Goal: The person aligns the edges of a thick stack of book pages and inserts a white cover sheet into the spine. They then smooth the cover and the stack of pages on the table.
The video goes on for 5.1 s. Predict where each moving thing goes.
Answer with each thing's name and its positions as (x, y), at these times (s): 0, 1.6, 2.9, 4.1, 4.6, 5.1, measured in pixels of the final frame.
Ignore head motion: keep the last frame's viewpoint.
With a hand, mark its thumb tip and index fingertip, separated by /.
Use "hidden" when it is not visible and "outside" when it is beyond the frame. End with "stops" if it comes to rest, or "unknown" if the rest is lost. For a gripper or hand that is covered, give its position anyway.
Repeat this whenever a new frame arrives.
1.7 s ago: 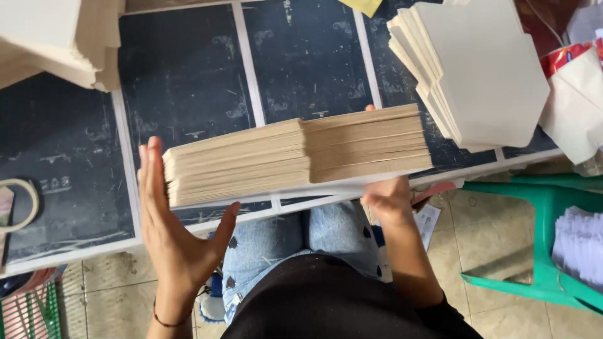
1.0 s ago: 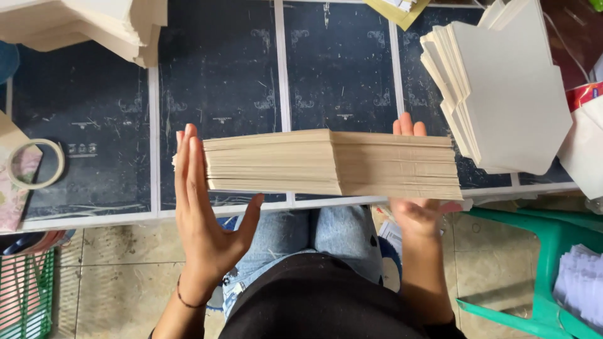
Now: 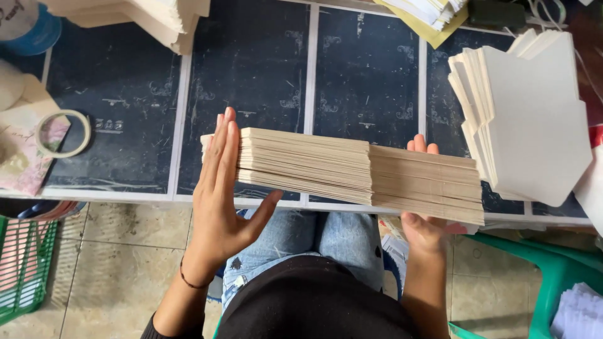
thick stack of white die-cut sheets: (358, 173) (375, 187) (378, 163) (371, 182) (367, 179) (365, 171)
left hand: (279, 186)/(234, 127) (284, 193)/(258, 136) unknown
right hand: (408, 209)/(435, 149) (398, 246)/(445, 153) (368, 197)/(430, 150) (406, 206)/(435, 167) (395, 197)/(433, 151) (388, 189)/(432, 147)

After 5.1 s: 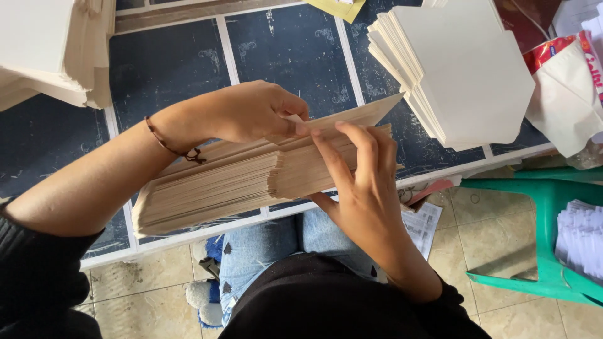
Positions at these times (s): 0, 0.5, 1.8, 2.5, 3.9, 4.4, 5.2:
thick stack of white die-cut sheets: (269, 174) (281, 174) (290, 174) (294, 180) (296, 193) (288, 186) (298, 157)
left hand: (311, 125)/(295, 143) (317, 140)/(314, 139) (296, 235)/(243, 117) (246, 235)/(228, 142) (227, 223)/(202, 174) (223, 211)/(175, 160) (228, 193)/(182, 175)
right hand: (304, 182)/(316, 134) (304, 210)/(319, 143) (333, 164)/(335, 133) (362, 158)/(426, 107) (344, 174)/(372, 147) (350, 178)/(369, 157) (342, 186)/(349, 174)

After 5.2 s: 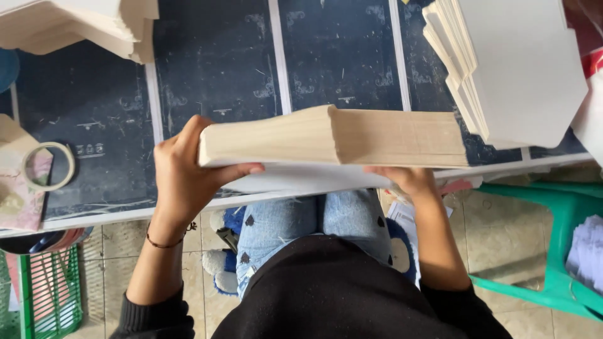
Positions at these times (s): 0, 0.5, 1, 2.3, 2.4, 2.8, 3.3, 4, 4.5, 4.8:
thick stack of white die-cut sheets: (332, 141) (329, 199) (328, 197) (318, 197) stops
white die-cut sheet: hidden hidden hidden (318, 190) (317, 191) (315, 191) (294, 76) (261, 66) stops
left hand: (262, 170)/(216, 145) (300, 166)/(270, 159) (291, 158)/(297, 141) (291, 145)/(291, 151) (292, 148)/(291, 155) (296, 159)/(294, 156) (206, 62)/(210, 62) (293, 147)/(298, 145) (293, 145)/(297, 148) (294, 160)/(298, 159)
right hand: (372, 177)/(382, 165) (369, 198)/(375, 179) (397, 177)/(412, 178) (317, 141)/(323, 149) (315, 147)/(322, 155) (315, 158)/(316, 154) (357, 146)/(349, 131) (331, 149)/(327, 143) (327, 145)/(327, 149) (320, 156)/(323, 161)

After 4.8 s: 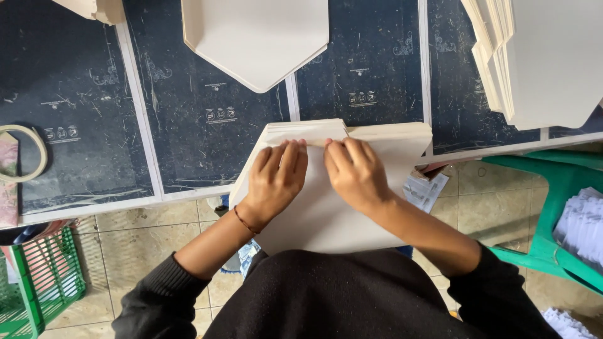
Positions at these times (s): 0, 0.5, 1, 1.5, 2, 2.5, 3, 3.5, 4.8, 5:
white die-cut sheet: (322, 190) (323, 196) (281, 44) (245, 24) (245, 24) (245, 24) (245, 24) hidden hidden hidden
white die-cut sheet: hidden hidden hidden (324, 185) (324, 191) (320, 197) (396, 128) (256, 52) stops
left hand: (298, 149)/(302, 148) (303, 142)/(301, 139) outside (295, 134)/(300, 130) (285, 139)/(297, 137) (298, 161)/(301, 159) (275, 110)/(278, 112) (244, 58)/(229, 35) (300, 157)/(302, 153) (304, 159)/(303, 151)
right hand: (328, 144)/(330, 149) (340, 162)/(328, 148) (371, 136)/(357, 122) (337, 133)/(330, 123) (337, 132)/(332, 135) (327, 162)/(328, 159) (365, 208)/(351, 206) (351, 134)/(343, 121) (327, 158)/(326, 149) (334, 167)/(326, 150)

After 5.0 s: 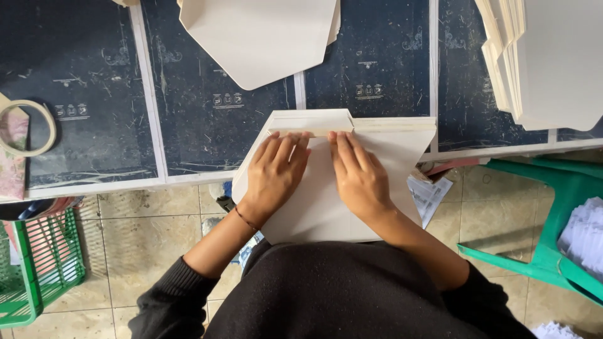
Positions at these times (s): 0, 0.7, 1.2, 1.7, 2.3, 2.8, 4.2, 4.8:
white die-cut sheet: (323, 181) (303, 24) (264, 9) outside (256, 27) stops
white die-cut sheet: hidden hidden outside outside (467, 16) (334, 149) (345, 117) hidden
left hand: (307, 144)/(307, 135) outside (271, 77)/(268, 41) (280, 84)/(282, 58) (283, 37)/(291, 1) (277, 107)/(273, 96) (258, 74)/(257, 80) (290, 98)/(288, 100)
right hand: (338, 153)/(331, 136) (381, 118)/(371, 101) (403, 46)/(409, 25) outside (481, 96)/(509, 60) (417, 120)/(415, 91) (344, 155)/(332, 150) (337, 120)/(330, 110)

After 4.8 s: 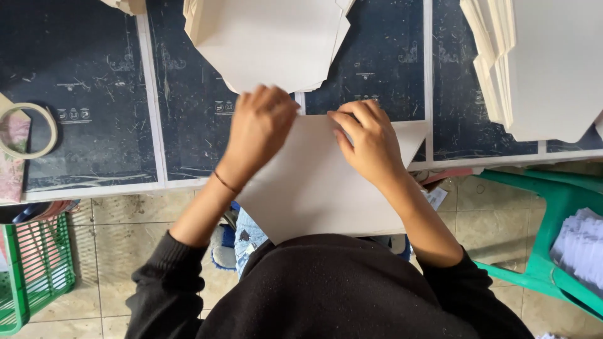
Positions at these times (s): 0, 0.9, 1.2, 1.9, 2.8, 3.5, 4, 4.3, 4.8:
white die-cut sheet: hidden (324, 181) (323, 180) (320, 184) (283, 35) (266, 37) stops
white die-cut sheet: hidden hidden hidden hidden hidden (326, 174) (327, 177) (324, 181) (349, 153)
left hand: (292, 105)/(290, 107) (291, 127)/(297, 129) (295, 131)/(297, 132) (295, 150)/(295, 150) (194, 13)/(187, 3) (296, 131)/(305, 125) (288, 127)/(292, 130) (292, 143)/(292, 148) (283, 110)/(286, 112)
right hand: (337, 127)/(331, 116) (332, 124)/(331, 129) (332, 126)/(330, 130) (324, 149)/(324, 151) (373, 117)/(364, 106) (345, 126)/(344, 123) (333, 125)/(333, 133) (328, 142)/(328, 150) (383, 153)/(373, 138)

